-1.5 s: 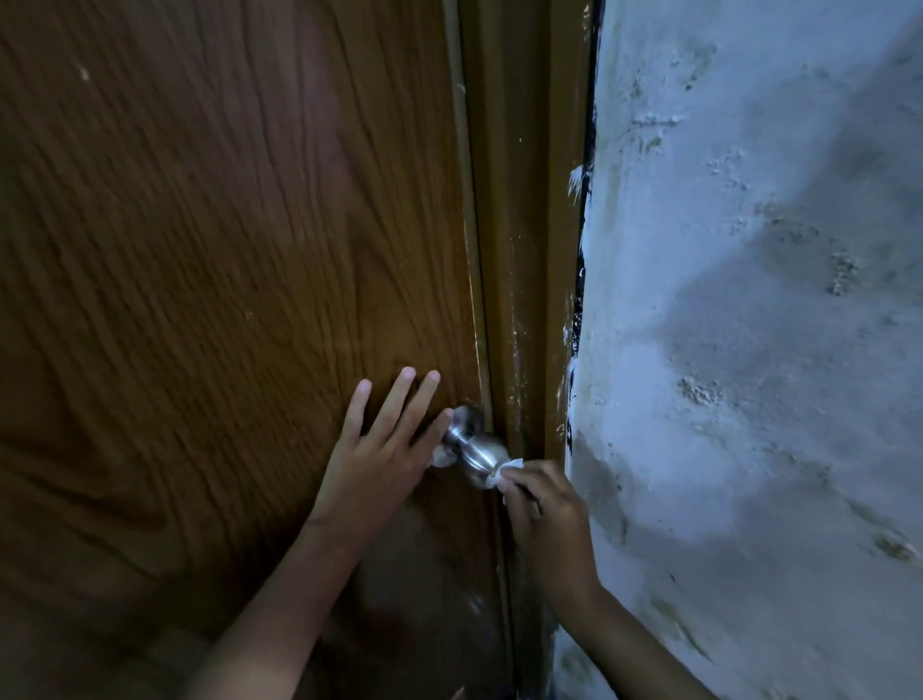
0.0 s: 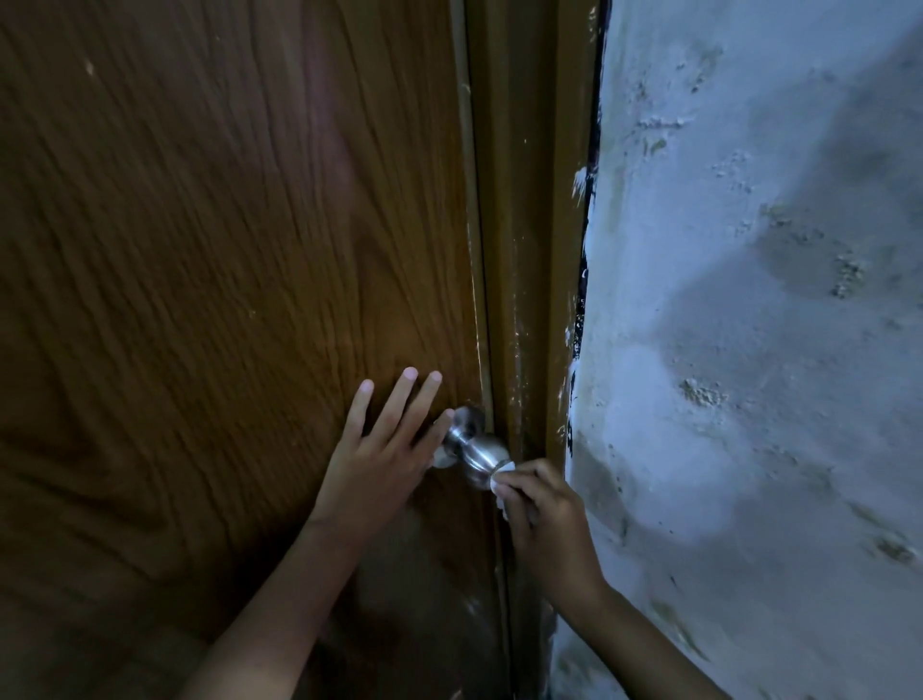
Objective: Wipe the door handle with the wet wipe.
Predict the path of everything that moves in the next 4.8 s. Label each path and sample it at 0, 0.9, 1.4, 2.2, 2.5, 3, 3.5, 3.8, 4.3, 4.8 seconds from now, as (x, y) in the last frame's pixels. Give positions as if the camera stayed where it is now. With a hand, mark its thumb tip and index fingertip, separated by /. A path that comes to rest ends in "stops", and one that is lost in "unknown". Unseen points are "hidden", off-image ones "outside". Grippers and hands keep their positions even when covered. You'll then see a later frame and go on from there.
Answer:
white wet wipe: (502, 481) (501, 498) (507, 466) (502, 492) (502, 491) (498, 432) (460, 433) (475, 427) (458, 434) (474, 436)
left hand: (421, 453)/(443, 399) (421, 452)/(444, 397) (419, 455)/(445, 398) (419, 457)/(443, 399) (419, 455)/(444, 398) (423, 453)/(446, 396) (422, 458)/(449, 397) (418, 461)/(442, 400) (416, 463)/(439, 398) (398, 471)/(414, 407)
right hand: (502, 482)/(491, 475) (499, 488)/(491, 490) (508, 454)/(498, 449) (502, 480)/(491, 480) (502, 480)/(490, 476) (503, 441)/(491, 435) (468, 445)/(447, 435) (483, 415)/(465, 421) (464, 435)/(450, 424) (487, 435)/(471, 435)

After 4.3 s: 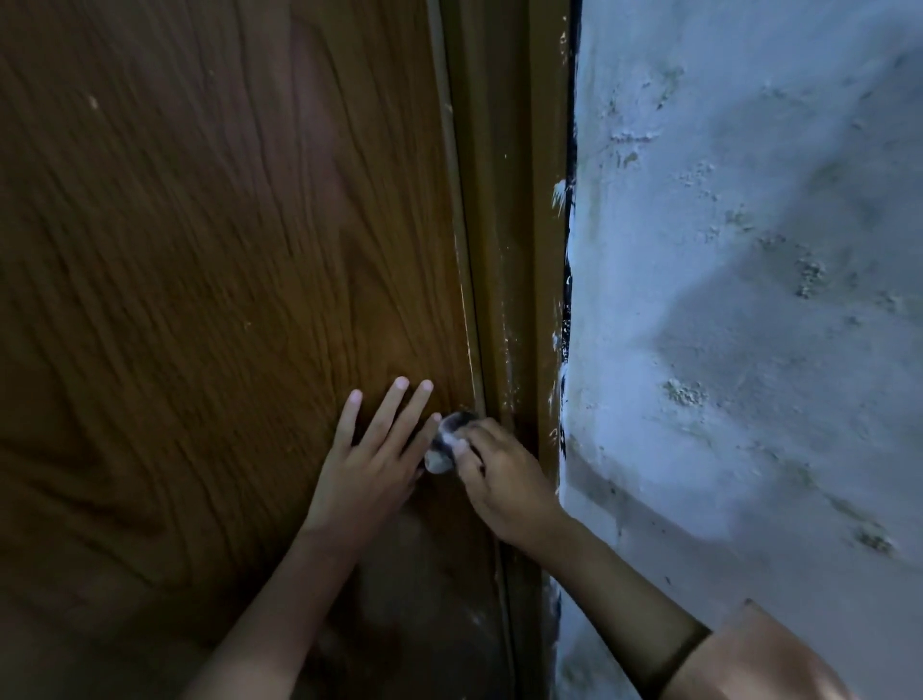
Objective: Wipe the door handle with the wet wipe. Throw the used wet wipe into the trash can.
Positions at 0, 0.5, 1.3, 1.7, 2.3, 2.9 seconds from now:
white wet wipe: (451, 439) (466, 441) (533, 483) (612, 602) outside outside
left hand: (412, 469)/(432, 405) (394, 477)/(407, 414) (431, 485)/(444, 429) (575, 593)/(589, 565) outside outside
right hand: (457, 440)/(444, 430) (479, 440)/(464, 440) (534, 471)/(527, 454) (624, 614)/(613, 585) outside outside

